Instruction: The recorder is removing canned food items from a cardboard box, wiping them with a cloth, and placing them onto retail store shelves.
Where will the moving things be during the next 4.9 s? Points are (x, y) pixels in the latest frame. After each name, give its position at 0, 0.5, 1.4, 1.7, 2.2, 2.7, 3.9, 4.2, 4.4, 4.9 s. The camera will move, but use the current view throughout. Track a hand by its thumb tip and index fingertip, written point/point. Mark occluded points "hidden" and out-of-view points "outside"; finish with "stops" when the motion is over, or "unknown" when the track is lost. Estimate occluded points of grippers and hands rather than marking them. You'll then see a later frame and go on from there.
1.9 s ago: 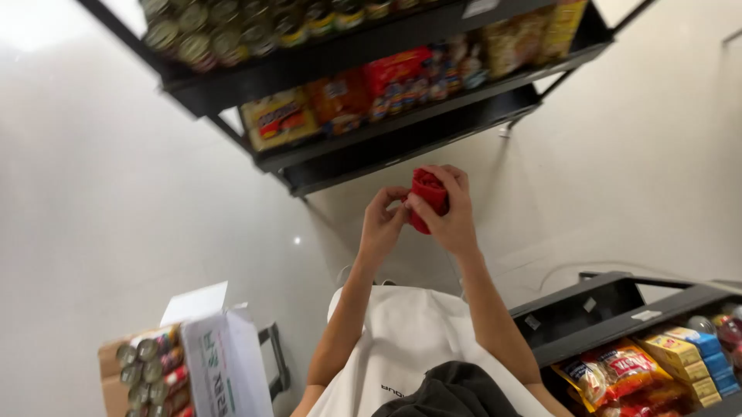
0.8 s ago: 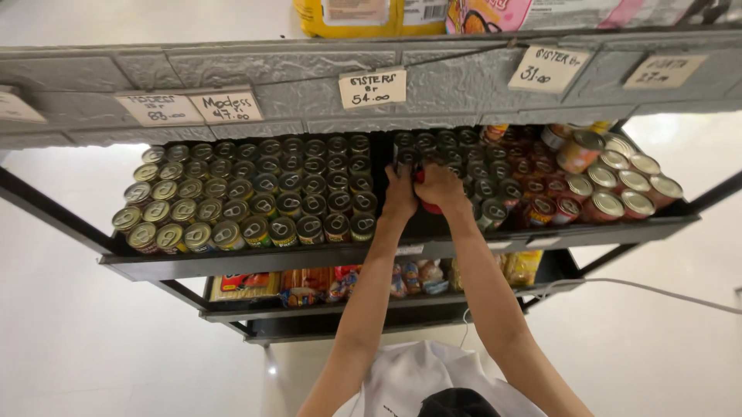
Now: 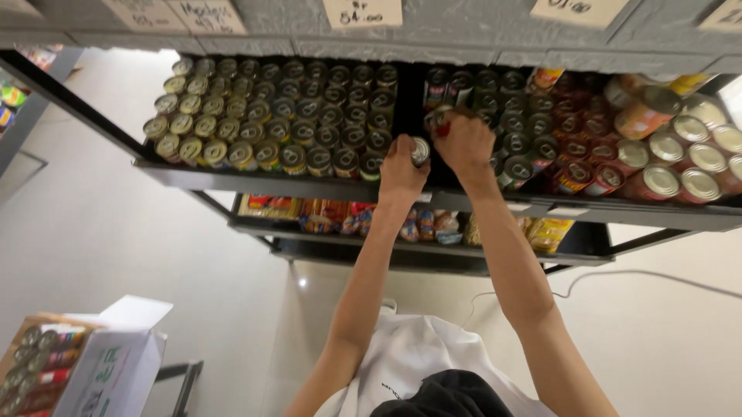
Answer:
red cloth: (442, 129) (342, 200) outside outside outside outside outside outside (519, 388) (566, 339)
small can with white and blue label: (417, 151) (269, 219) outside outside outside hidden hidden hidden hidden hidden
small can with white and blue label: (439, 120) (292, 184) outside outside outside outside stops
small can with white and blue label: (436, 86) (436, 86) (436, 86) (436, 86) (436, 86) (436, 86) (436, 86) (436, 86) (436, 86) (483, 197)
left hand: (426, 162)/(413, 145) (284, 225)/(256, 204) outside outside outside outside outside/(384, 416) (459, 408)/(465, 391) (489, 339)/(493, 318) (493, 239)/(489, 198)
right hand: (435, 128)/(448, 123) (312, 198)/(314, 158) outside outside outside outside outside outside/(504, 412) (511, 372)/(526, 352) (563, 317)/(568, 303)

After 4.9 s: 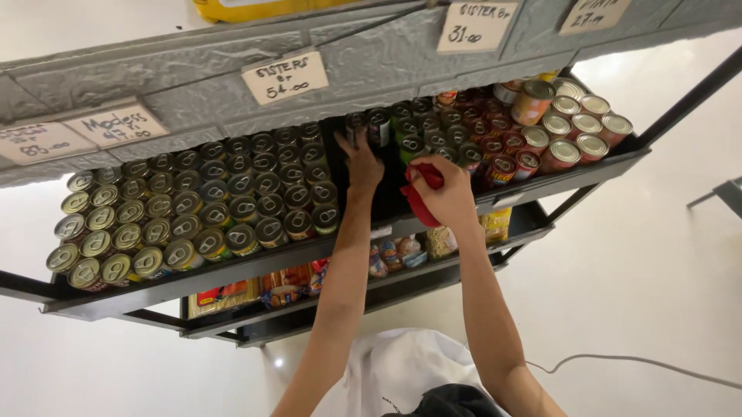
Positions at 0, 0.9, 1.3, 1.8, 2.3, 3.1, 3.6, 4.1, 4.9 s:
red cloth: (423, 191) (263, 273) outside outside outside outside outside outside outside
small can with white and blue label: (355, 127) (211, 318) outside outside outside outside outside hidden hidden
left hand: (376, 161)/(360, 127) (229, 324)/(186, 317) outside outside outside outside unknown
right hand: (413, 173)/(415, 162) (251, 271)/(240, 252) outside outside outside outside outside outside outside

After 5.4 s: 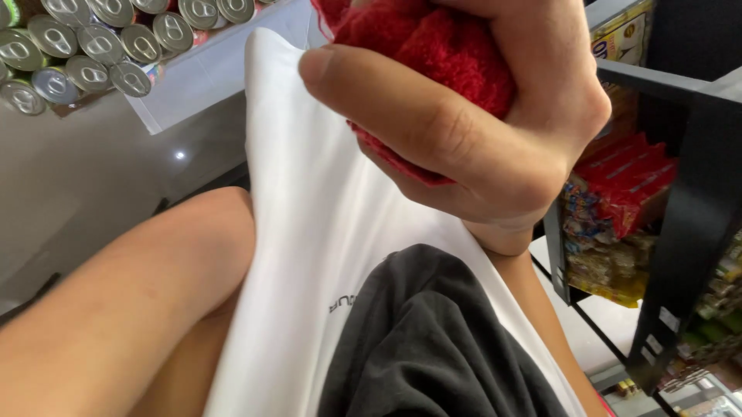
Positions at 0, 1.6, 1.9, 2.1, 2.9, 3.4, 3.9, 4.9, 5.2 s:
red cloth: (423, 75) (445, 146) (440, 141) (484, 188) (590, 301) outside outside outside outside
right hand: (367, 111)/(346, 32) (417, 158)/(368, 139) (409, 138)/(372, 112) unknown

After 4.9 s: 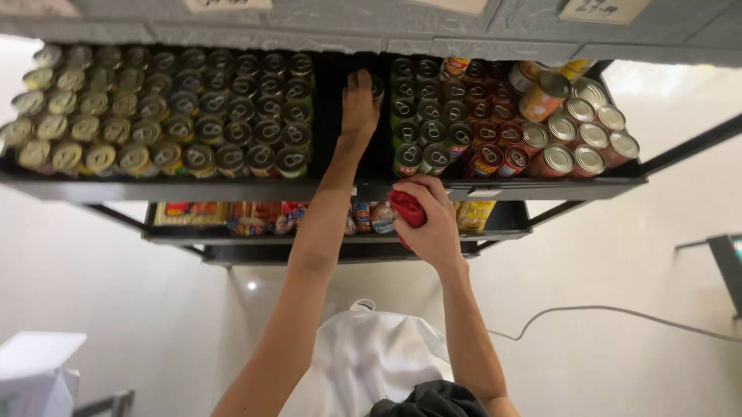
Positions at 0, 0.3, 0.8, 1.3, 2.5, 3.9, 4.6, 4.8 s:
red cloth: (407, 211) (369, 212) (156, 381) outside outside (39, 393) (211, 388) (303, 394)
small can with white and blue label: (371, 89) (302, 134) (124, 404) outside outside hidden hidden hidden
left hand: (375, 100)/(366, 76) (305, 149)/(281, 141) outside/(86, 392) outside outside (82, 395)/(73, 390) (224, 365)/(240, 351) (307, 363)/(324, 348)
right hand: (396, 216)/(398, 187) (360, 208)/(359, 185) (152, 383)/(120, 377) outside outside (53, 405)/(15, 398) (205, 402)/(199, 366) (291, 395)/(291, 378)

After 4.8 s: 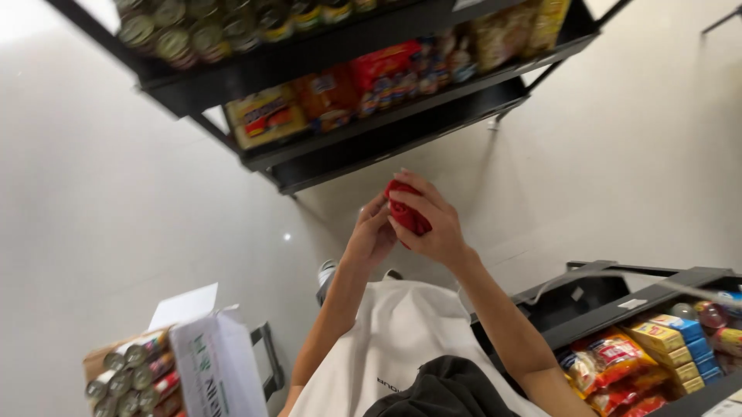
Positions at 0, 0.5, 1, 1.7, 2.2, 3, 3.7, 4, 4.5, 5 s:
red cloth: (407, 207) (607, 69) outside (324, 209) (236, 403) outside (207, 309) (319, 246) (525, 203) (685, 137)
small can with green label: hidden outside outside (303, 295) outside outside (186, 383) (193, 360) stops
left hand: (389, 203)/(400, 187) (543, 63)/(547, 45) outside (296, 279)/(270, 278) outside (186, 404)/outside (184, 347)/(179, 342) (258, 276)/(252, 261) (459, 195)/(456, 176) (605, 92)/(608, 67)
right hand: (393, 217)/(392, 193) (587, 86)/(596, 56) outside (337, 222)/(308, 228) (255, 397)/outside outside (226, 315)/(189, 325) (322, 262)/(297, 251) (511, 219)/(510, 194) (660, 152)/(675, 122)

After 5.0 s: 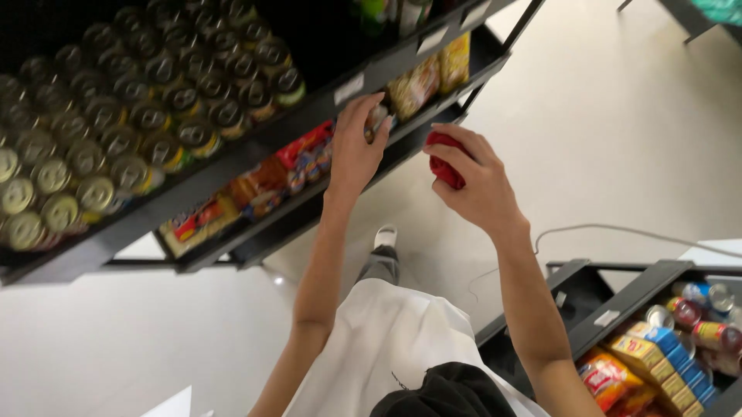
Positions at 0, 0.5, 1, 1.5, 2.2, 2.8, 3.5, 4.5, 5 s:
red cloth: (449, 159) (471, 85) (351, 104) (173, 400) outside outside outside (409, 304) (517, 248)
small can with green label: hidden (368, 36) (259, 116) outside outside outside hidden hidden hidden
left hand: (388, 120)/(381, 95) (380, 46)/(358, 26) (257, 124)/(217, 120) outside outside outside outside (340, 321)/(335, 306) (443, 225)/(441, 206)
right hand: (438, 177)/(428, 149) (465, 105)/(455, 74) (360, 127)/(331, 107) (201, 396)/outside outside outside outside (405, 318)/(390, 302) (507, 261)/(501, 238)

